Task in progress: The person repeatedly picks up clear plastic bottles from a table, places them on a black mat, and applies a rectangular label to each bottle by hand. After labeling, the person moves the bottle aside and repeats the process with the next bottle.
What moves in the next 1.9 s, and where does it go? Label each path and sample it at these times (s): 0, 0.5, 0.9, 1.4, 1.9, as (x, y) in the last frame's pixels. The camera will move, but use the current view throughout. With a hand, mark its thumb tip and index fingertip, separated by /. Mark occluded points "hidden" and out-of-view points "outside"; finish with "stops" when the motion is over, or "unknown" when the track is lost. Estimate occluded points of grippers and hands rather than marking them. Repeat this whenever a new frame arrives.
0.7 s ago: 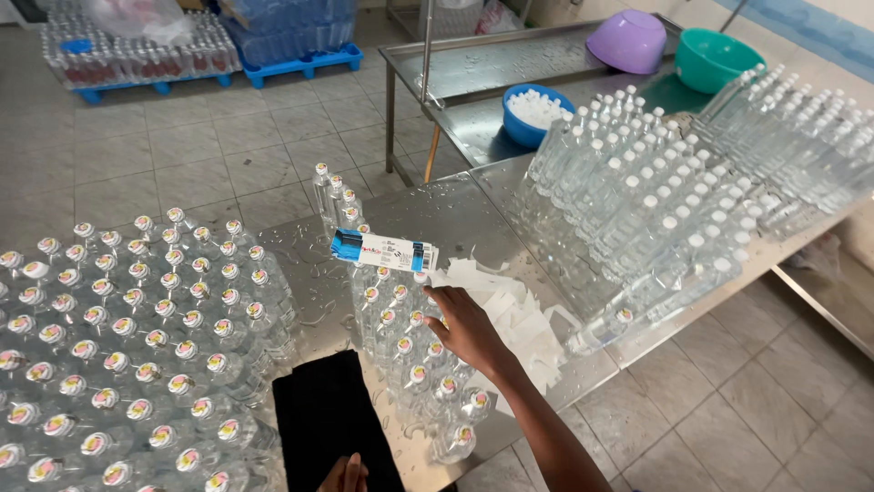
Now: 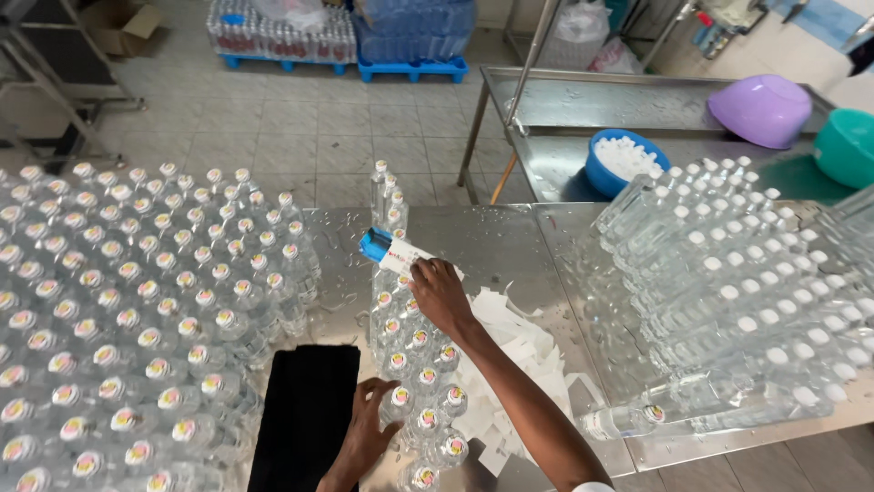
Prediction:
clear plastic bottle with stickered cap: (396, 410) (351, 421) (311, 447) (310, 456) (284, 480)
rectangular label with white backing: (404, 257) (400, 254) (422, 321) (368, 401) (296, 447)
left hand: (402, 423)/(399, 384) (363, 423)/(320, 396) (327, 426)/(300, 409) (324, 405)/(317, 384) (270, 421)/(280, 416)
right hand: (409, 284)/(412, 268) (416, 273)/(411, 271) (434, 338)/(439, 315) (397, 414)/(400, 389) (342, 458)/(347, 434)

